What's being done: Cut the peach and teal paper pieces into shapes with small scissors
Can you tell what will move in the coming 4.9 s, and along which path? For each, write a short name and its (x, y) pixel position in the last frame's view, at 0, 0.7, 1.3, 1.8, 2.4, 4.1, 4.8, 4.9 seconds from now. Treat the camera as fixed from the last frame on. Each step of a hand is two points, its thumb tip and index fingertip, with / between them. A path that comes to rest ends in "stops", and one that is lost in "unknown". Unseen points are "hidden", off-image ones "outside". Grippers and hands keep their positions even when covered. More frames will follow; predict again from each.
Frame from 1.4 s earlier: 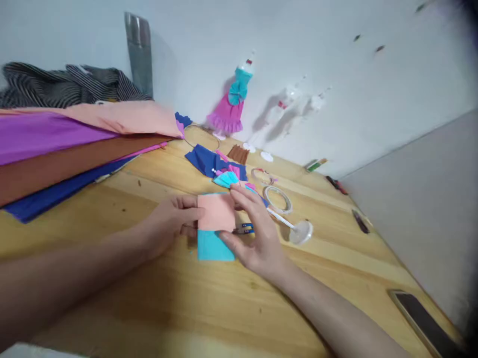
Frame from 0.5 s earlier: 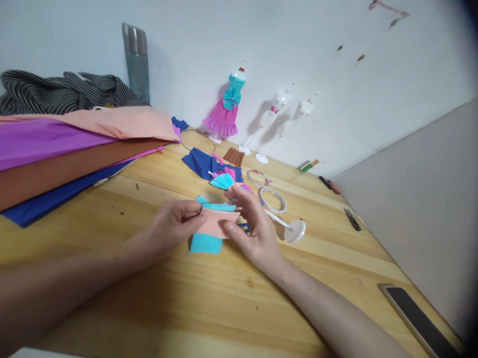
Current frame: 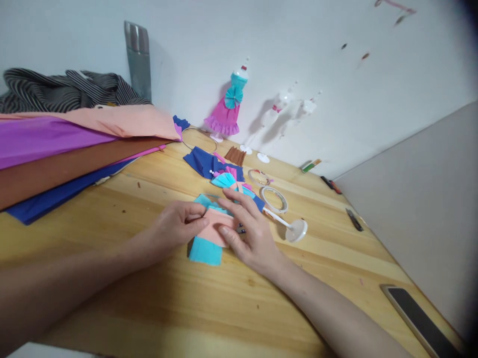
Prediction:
peach and teal paper stack: (212, 232) (214, 236) (212, 238) (213, 240) (211, 246) (218, 228) (216, 244) (214, 245)
right hand: (220, 226)/(215, 202) (218, 226)/(218, 212) (220, 226)/(212, 212) (225, 218)/(215, 215) (221, 222)/(211, 221) (221, 225)/(223, 226) (212, 237)/(223, 238) (214, 233)/(222, 234)

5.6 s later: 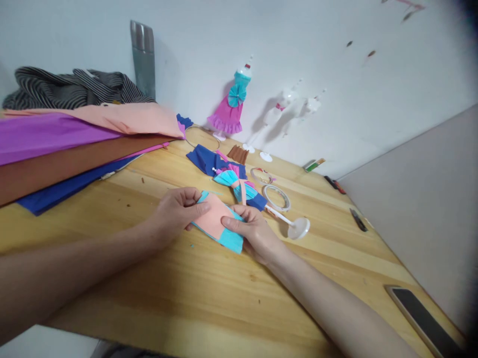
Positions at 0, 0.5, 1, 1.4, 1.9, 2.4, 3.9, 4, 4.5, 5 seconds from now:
peach and teal paper stack: (219, 222) (216, 228) (218, 228) (207, 189) (202, 183) (204, 187) (211, 197) (211, 197) (210, 198) (212, 221)
small blue-handled scissors: hidden hidden hidden (240, 219) (239, 199) (230, 225) (229, 226) (229, 226) (260, 206) (243, 217)
left hand: (212, 206)/(203, 211) (219, 225)/(201, 227) (215, 226)/(201, 227) (204, 190)/(195, 197) (200, 185)/(195, 192) (203, 189)/(197, 193) (210, 200)/(207, 205) (210, 200)/(206, 205) (208, 200)/(204, 206) (217, 222)/(215, 218)
right hand: (221, 220)/(224, 224) (212, 229)/(223, 234) (231, 216)/(231, 223) (253, 224)/(244, 220) (234, 212)/(240, 213) (226, 213)/(217, 213) (223, 213)/(223, 227) (223, 213)/(224, 228) (241, 203)/(245, 211) (229, 215)/(228, 225)

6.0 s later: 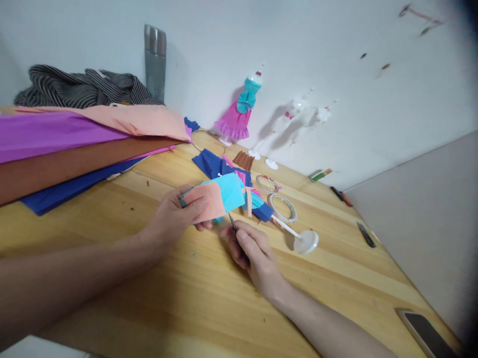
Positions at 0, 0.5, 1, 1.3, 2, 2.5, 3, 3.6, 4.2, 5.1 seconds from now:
peach and teal paper stack: (215, 199) (217, 200) (219, 208) (219, 209) (219, 208) (219, 207) (214, 201) (215, 201) (219, 212) (220, 213)
left hand: (212, 198)/(208, 204) (214, 201)/(210, 208) (220, 209)/(215, 221) (221, 208)/(215, 219) (219, 209)/(215, 217) (218, 208)/(215, 215) (215, 202)/(207, 210) (215, 203)/(208, 213) (220, 212)/(216, 221) (220, 217)/(213, 223)
right hand: (236, 229)/(223, 240) (236, 227)/(222, 238) (234, 227)/(223, 240) (235, 227)/(223, 241) (236, 229)/(227, 244) (234, 228)/(225, 245) (246, 229)/(221, 240) (232, 228)/(220, 244) stops

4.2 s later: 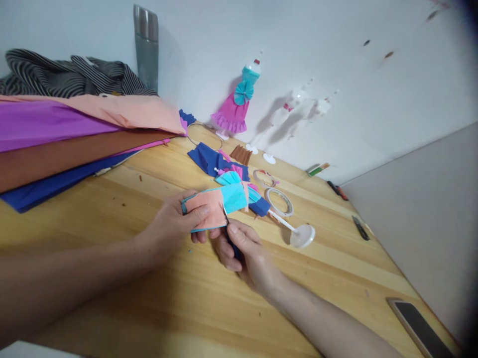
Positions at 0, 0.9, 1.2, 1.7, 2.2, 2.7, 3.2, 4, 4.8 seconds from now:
right hand: (228, 224)/(215, 238) (228, 222)/(219, 242) (228, 225)/(226, 245) (230, 225)/(225, 246) (227, 227)/(229, 247) stops

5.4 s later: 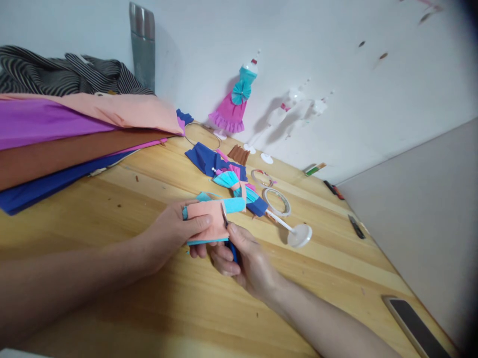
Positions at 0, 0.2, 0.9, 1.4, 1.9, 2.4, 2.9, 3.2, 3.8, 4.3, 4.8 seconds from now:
peach and teal paper stack: (209, 221) (210, 222) (208, 224) (208, 224) (207, 225) (208, 228) (208, 228) (208, 227) (206, 223) (195, 202) (203, 216)
small blue-handled scissors: (228, 234) (228, 234) (228, 234) (229, 234) (229, 233) (230, 233) (230, 233) (230, 232) (230, 229) (221, 224) (224, 234)
left hand: (221, 219)/(215, 227) (222, 222)/(214, 231) (221, 222)/(213, 231) (220, 223)/(215, 230) (221, 223)/(215, 226) (220, 226)/(213, 232) (220, 227)/(213, 228) (221, 226)/(214, 226) (219, 222)/(213, 224) (208, 199)/(200, 212) (220, 213)/(212, 221)
right hand: (227, 222)/(217, 245) (230, 222)/(221, 248) (230, 224)/(229, 251) (229, 225)/(225, 250) (229, 223)/(226, 245) (232, 223)/(234, 248) (232, 223)/(233, 247) (230, 224)/(233, 246) (233, 221)/(230, 243) (216, 231)/(223, 252) (218, 238)/(223, 238)

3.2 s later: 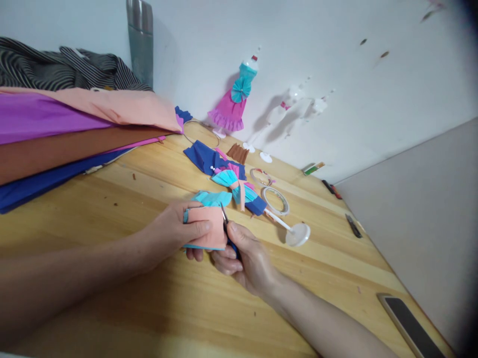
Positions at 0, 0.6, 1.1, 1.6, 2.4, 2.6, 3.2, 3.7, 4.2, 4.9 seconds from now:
peach and teal paper stack: (206, 227) (205, 222) (194, 201) (201, 215) (205, 225) (210, 237) (217, 222) (218, 217) (218, 225) (215, 229)
small blue-handled scissors: (228, 232) (229, 228) (219, 223) (222, 233) (256, 208) (240, 220) (256, 210) (253, 210) (250, 212) (245, 214)
left hand: (219, 225)/(212, 225) (217, 222)/(211, 223) (207, 198)/(198, 212) (219, 212)/(211, 220) (218, 224)/(209, 223) (221, 239)/(218, 239) (227, 241)/(218, 233) (217, 225)/(210, 231) (212, 233)/(203, 244) (217, 226)/(197, 240)
right hand: (228, 224)/(231, 246) (231, 221)/(228, 242) (214, 230)/(221, 251) (217, 237)/(221, 237) (232, 214)/(230, 208) (213, 237)/(219, 233) (230, 218)/(240, 226) (229, 218)/(236, 227) unknown

